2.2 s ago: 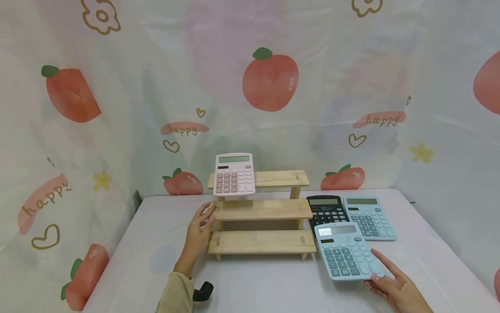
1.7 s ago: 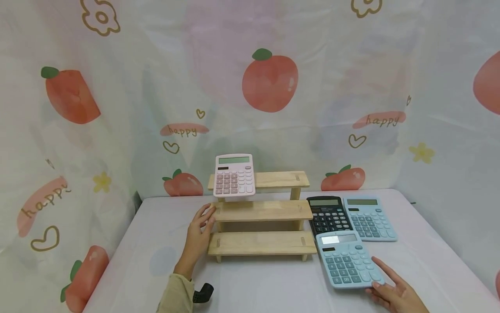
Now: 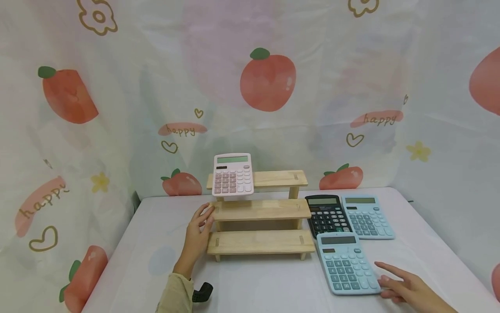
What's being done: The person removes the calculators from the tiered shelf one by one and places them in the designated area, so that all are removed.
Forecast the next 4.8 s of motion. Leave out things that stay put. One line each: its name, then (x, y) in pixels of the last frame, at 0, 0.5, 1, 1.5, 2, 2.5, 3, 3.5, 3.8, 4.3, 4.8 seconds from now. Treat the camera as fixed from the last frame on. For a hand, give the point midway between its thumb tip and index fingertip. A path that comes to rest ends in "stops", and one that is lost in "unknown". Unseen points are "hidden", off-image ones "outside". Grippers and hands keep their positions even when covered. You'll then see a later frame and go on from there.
right hand: (385, 268) (380, 251) (361, 233) (342, 220) (320, 213) (301, 206) (282, 197) (267, 191) (264, 185) (259, 181) (258, 181)

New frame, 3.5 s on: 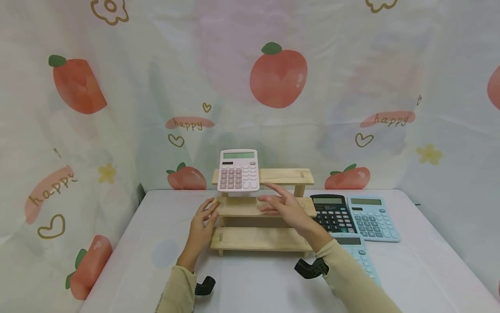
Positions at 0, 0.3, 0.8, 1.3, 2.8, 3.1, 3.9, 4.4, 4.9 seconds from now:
pink calculator: (239, 170) (239, 170) (239, 170) (239, 170) (256, 178) (260, 181) (276, 193) (284, 201) (298, 207)
right hand: (273, 188) (270, 183) (265, 178) (264, 179) (284, 186) (288, 190) (307, 202) (315, 210) (330, 217)

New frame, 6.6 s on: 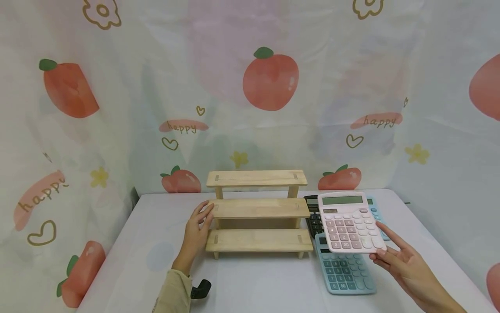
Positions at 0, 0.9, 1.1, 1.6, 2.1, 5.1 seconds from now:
pink calculator: (350, 222) (380, 233) (386, 237) (392, 242) (393, 251) (393, 262)
right hand: (385, 234) (415, 246) (418, 246) (426, 255) (427, 260) (430, 265)

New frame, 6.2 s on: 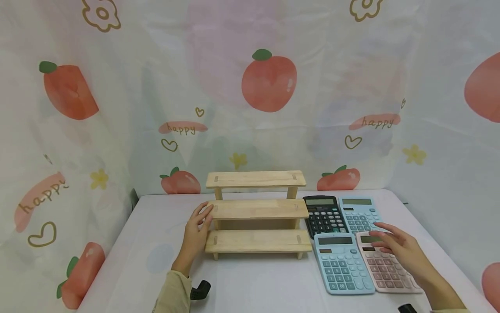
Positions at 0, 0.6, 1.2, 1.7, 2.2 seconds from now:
right hand: (382, 226) (360, 212) (340, 201) (328, 196) unknown

